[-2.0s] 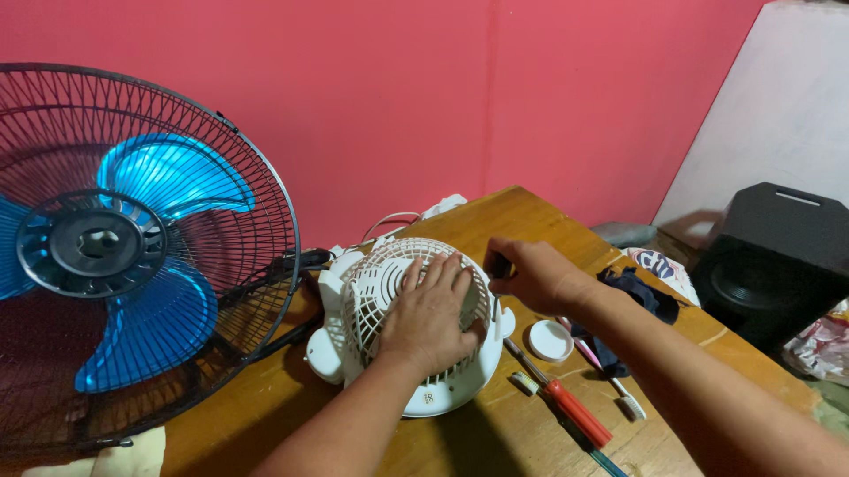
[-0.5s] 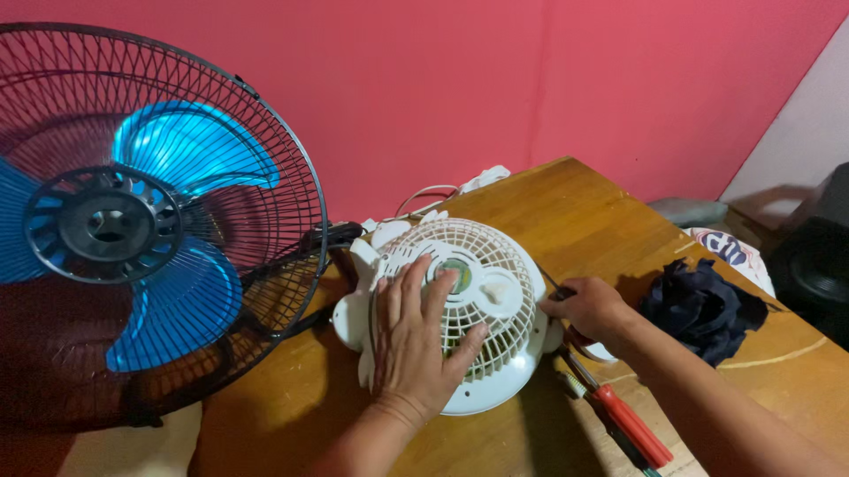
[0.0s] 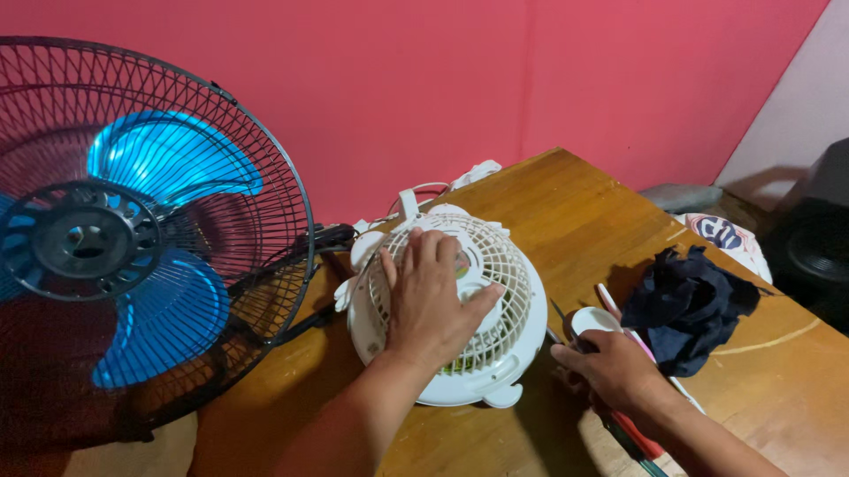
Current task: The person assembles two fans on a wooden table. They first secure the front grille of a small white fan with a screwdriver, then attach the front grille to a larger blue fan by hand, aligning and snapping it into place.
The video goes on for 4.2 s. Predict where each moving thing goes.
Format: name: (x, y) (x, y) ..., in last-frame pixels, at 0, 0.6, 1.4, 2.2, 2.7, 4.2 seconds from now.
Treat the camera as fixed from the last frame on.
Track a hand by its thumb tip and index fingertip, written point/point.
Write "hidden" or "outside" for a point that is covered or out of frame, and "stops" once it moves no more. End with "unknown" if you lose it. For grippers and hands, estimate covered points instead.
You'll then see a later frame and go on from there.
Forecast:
small white and green fan: (446, 307) (458, 315) (464, 335) (452, 313) (438, 324) (449, 157)
black-handled screwdriver: (573, 334) (635, 379) (622, 310) (627, 340) (630, 360) (630, 360)
left hand: (497, 293)/(460, 261) (459, 284)/(440, 239) (494, 324)/(487, 265) (363, 339)/(363, 346) (372, 345)/(404, 360) (379, 273)/(379, 269)
right hand: (556, 350)/(568, 369) (616, 415)/(627, 398) (624, 331)/(641, 307) (569, 366)/(585, 277) (489, 428)/(500, 290) (503, 119)/(484, 101)

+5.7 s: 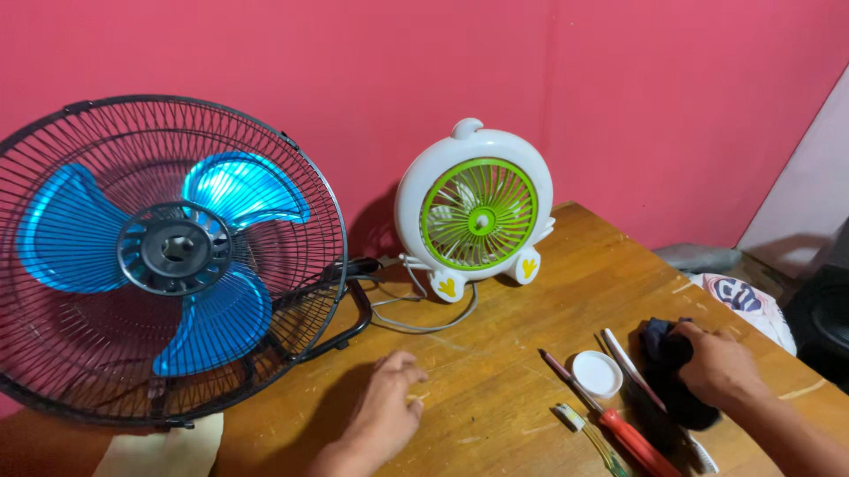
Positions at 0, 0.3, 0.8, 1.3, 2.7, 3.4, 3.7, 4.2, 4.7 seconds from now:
dark navy cloth: (673, 368) (675, 302) (471, 401) (422, 460) outside outside outside outside (249, 413)
large black fan with blue blades: (175, 252) (175, 252) (175, 252) (175, 252) (195, 249) (175, 252) (178, 253) (193, 250) (199, 247)
left hand: (416, 404)/(425, 375) (465, 412)/(460, 389) (448, 343)/(472, 352) (389, 400)/(390, 391) outside outside outside outside outside/(6, 155)
right hand: (685, 369)/(674, 330) (697, 281)/(696, 249) (480, 417)/(471, 366) (442, 437)/(423, 406) (199, 380)/(130, 372) (202, 286)/(122, 266) (184, 336)/(106, 324) (233, 245)/(174, 208) (378, 388)/(352, 348)

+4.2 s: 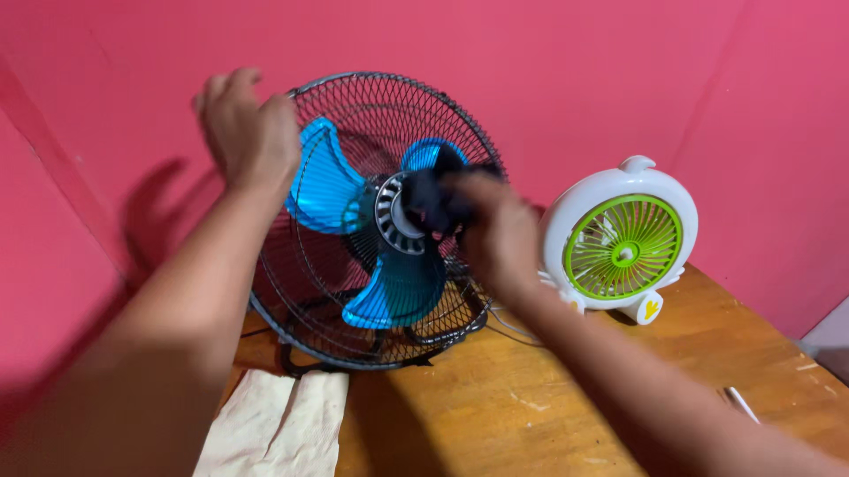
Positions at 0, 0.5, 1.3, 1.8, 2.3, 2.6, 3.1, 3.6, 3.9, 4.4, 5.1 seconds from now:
dark navy cloth: (442, 196) (530, 362) (539, 390) stops
left hand: (276, 95)/(258, 75) (305, 87)/(301, 107) (322, 89)/(302, 94) (368, 62)/(344, 69) (402, 68)/(377, 74) (405, 71)/(379, 67) (405, 71)/(379, 69) (400, 72)/(375, 72) (394, 74)/(371, 75) (376, 75)/(352, 73) (373, 74)/(347, 75)
right hand: (480, 219)/(450, 177) (549, 379)/(525, 336) (432, 68)/(437, 87) (441, 76)/(450, 96) (466, 97)/(469, 109) (485, 98)/(479, 101) (484, 101)/(471, 108) (524, 219)/(517, 206) (525, 255)/(512, 268) (530, 239)/(529, 243) (523, 242)/(514, 250)

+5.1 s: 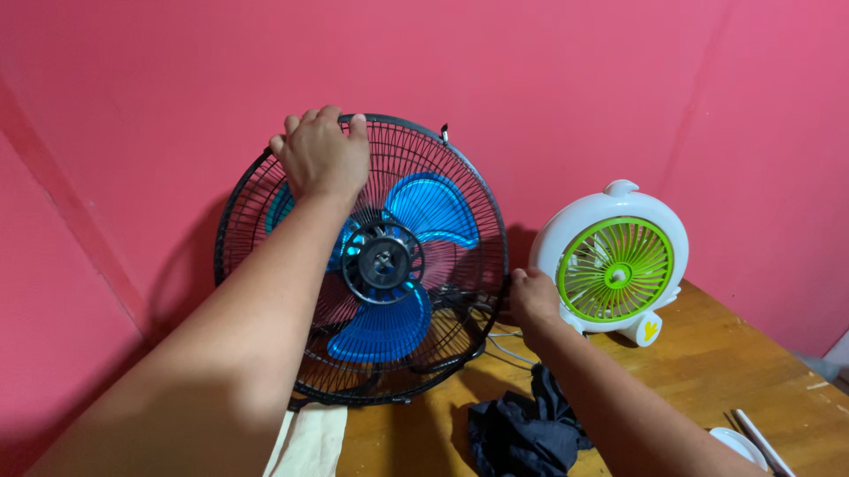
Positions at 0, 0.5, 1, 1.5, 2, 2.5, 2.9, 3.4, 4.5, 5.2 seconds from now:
large black fan with blue blades: (375, 262) (397, 256) (387, 264) (384, 258) (384, 256) (381, 253) (383, 259) (383, 256) (377, 254) (375, 260)
left hand: (360, 119)/(337, 120) (349, 124)/(339, 118) (269, 150)/(263, 152) (223, 292)/(232, 286) (227, 323)/(248, 305) (226, 315)/(245, 295) (217, 306)/(238, 291) (220, 295)/(233, 256) (338, 417)/(346, 409) (361, 415)/(351, 408)
right hand: (516, 270)/(508, 278) (468, 156)/(493, 158) (479, 164)/(481, 193) (487, 183)/(491, 187) (493, 178)/(496, 205) (497, 185)/(498, 206) (494, 199)/(501, 201) (475, 187)/(490, 196) (503, 302)/(491, 301) (496, 322)/(488, 318)

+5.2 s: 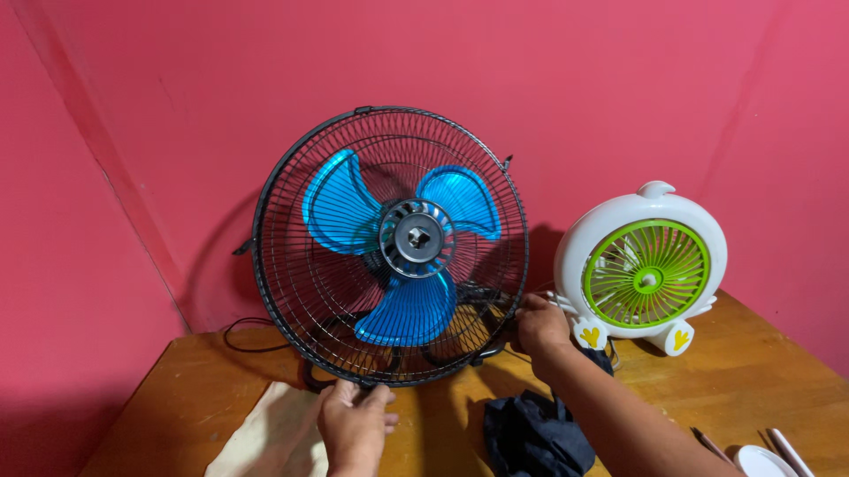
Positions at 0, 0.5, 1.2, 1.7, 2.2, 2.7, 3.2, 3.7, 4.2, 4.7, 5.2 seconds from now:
left hand: (384, 386)/(375, 380) (334, 375)/(309, 354) (275, 248)/(282, 229) (243, 217)/(266, 219) (252, 221)/(266, 227) (252, 217)/(267, 233) (242, 237)/(261, 248) (237, 238)/(254, 251) (238, 237)/(255, 256) (242, 234)/(243, 258) (281, 326)/(293, 317)
right hand: (518, 311)/(510, 306) (531, 306)/(520, 295) (529, 231)/(517, 245) (526, 163)/(514, 182) (524, 160)/(525, 168) (525, 185)/(517, 193) (532, 297)/(518, 297) (524, 309)/(509, 313) (524, 319)/(513, 322) (529, 320)/(523, 324) (527, 323)/(514, 321)

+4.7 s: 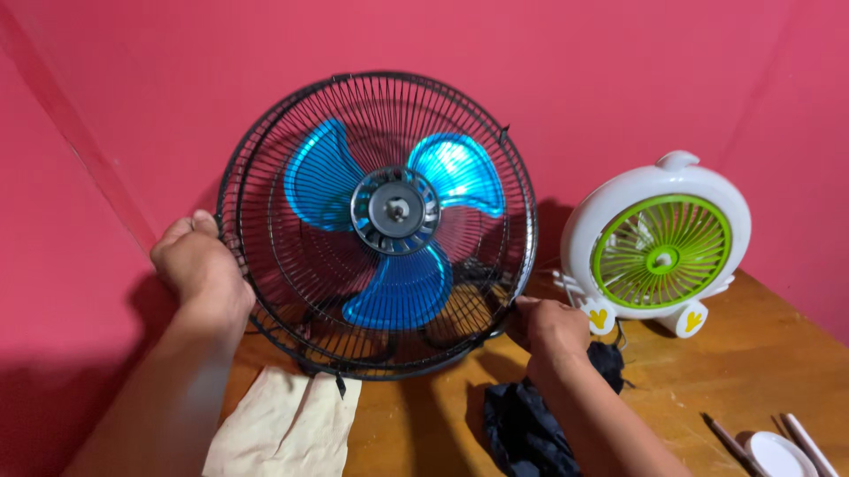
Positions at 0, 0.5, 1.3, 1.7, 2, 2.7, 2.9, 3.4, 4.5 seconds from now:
left hand: (201, 211)/(202, 238) (252, 310)/(266, 300) (344, 374)/(340, 364) (333, 371)/(341, 360) (328, 374)/(333, 364) (337, 362)/(338, 353) (210, 296)/(234, 289) (197, 188)/(209, 188) (357, 80)/(353, 90)
right hand: (523, 297)/(516, 301) (520, 301)/(507, 298) (509, 325)/(517, 309) (520, 294)/(501, 291) (517, 309)/(507, 310) (525, 290)/(512, 285) (530, 288)/(514, 282) (527, 263)/(522, 267) (499, 99)/(496, 117)

